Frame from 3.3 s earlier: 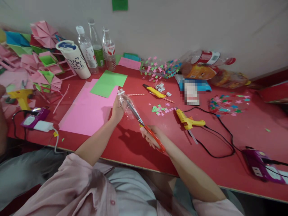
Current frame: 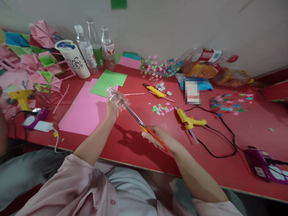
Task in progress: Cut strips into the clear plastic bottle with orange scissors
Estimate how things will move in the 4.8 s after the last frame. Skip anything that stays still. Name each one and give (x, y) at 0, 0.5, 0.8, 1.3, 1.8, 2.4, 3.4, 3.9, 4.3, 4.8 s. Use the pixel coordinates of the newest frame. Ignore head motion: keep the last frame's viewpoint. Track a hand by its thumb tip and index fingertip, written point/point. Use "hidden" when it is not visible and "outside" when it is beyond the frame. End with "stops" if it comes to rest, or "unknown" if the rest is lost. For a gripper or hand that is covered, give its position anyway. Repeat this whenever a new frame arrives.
clear plastic bottle top: (118, 98) (118, 98) (117, 98) (118, 98) (118, 98) (118, 99) (119, 99) (122, 100) (122, 100) (125, 102)
left hand: (121, 94)/(117, 94) (122, 94)/(117, 94) (121, 94)/(116, 93) (123, 95)/(118, 93) (123, 95)/(118, 93) (123, 94)/(117, 93) (124, 95)/(119, 92) (126, 96)/(121, 93) (127, 96)/(121, 95) (128, 97)/(123, 95)
right hand: (137, 134)/(148, 138) (136, 130)/(146, 137) (135, 130)/(146, 137) (136, 129)/(143, 137) (135, 130)/(143, 137) (136, 130)/(143, 138) (133, 130)/(142, 137) (134, 128)/(141, 136) stops

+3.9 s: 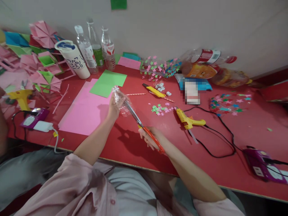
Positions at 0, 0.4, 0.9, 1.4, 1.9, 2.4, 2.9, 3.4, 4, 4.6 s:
clear plastic bottle top: (122, 100) (122, 101) (124, 103) (126, 104) (126, 104) (128, 106) (128, 105) (127, 105) (129, 103) (134, 107)
orange and yellow handled scissors: (142, 126) (142, 126) (143, 126) (143, 125) (143, 126) (143, 124) (144, 125) (143, 124) (156, 111) (158, 108)
left hand: (126, 96)/(121, 93) (126, 96)/(121, 95) (128, 97)/(123, 95) (130, 99)/(126, 99) (120, 92)/(125, 97) (132, 101)/(127, 98) (132, 102)/(126, 98) (129, 99)/(125, 95) (130, 101)/(129, 96) (137, 116)/(137, 100)
right hand: (133, 128)/(141, 136) (133, 128)/(141, 136) (134, 128)/(141, 136) (136, 127)/(141, 136) (134, 127)/(142, 136) (137, 125)/(141, 136) (134, 127)/(143, 136) (136, 127)/(143, 137) (143, 117)/(152, 127) (147, 105)/(151, 114)

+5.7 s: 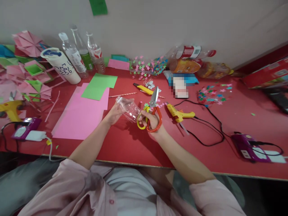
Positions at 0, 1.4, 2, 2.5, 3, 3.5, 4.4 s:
clear plastic bottle top: (129, 109) (115, 99) (116, 100) stops
orange and yellow handled scissors: (151, 109) (146, 123) (146, 124) (144, 125) (144, 125) (144, 126) (141, 125)
left hand: (126, 108)/(128, 100) (102, 87)/(113, 93) (107, 88)/(116, 93) (105, 88)/(114, 93) (107, 89)/(115, 93) (106, 88)/(115, 93) (108, 90)/(115, 93)
right hand: (140, 109)/(142, 117) (139, 130)/(151, 131) (143, 127)/(145, 136) (139, 130)/(147, 136) (138, 130)/(145, 135) (136, 130)/(146, 135) (134, 128)/(144, 135)

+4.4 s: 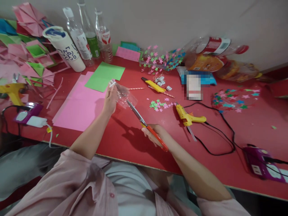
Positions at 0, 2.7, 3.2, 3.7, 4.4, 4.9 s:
clear plastic bottle top: (123, 95) hidden hidden (132, 106) (125, 98) (120, 94)
orange and yellow handled scissors: (146, 125) (147, 125) (148, 125) (148, 124) (147, 123) (152, 124)
right hand: (138, 127)/(148, 135) (138, 127)/(147, 135) (138, 126)/(146, 135) (138, 126)/(146, 134) (139, 125)/(144, 134) (143, 131)/(158, 133)

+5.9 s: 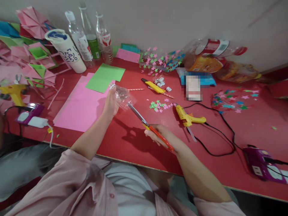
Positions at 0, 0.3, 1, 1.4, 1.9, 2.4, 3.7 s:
clear plastic bottle top: (123, 97) (122, 96) (121, 95) (122, 97) (122, 97) (124, 99) (127, 101)
left hand: (115, 85)/(120, 89) (114, 84)/(120, 89) (113, 83)/(119, 88) (116, 85)/(119, 89) (115, 86)/(119, 89) (119, 87)/(121, 90) (124, 90)/(125, 93)
right hand: (139, 132)/(150, 137) (140, 132)/(150, 137) (138, 130)/(149, 134) (140, 131)/(147, 138) (138, 131)/(147, 136) (137, 130)/(145, 136) (136, 128)/(142, 136)

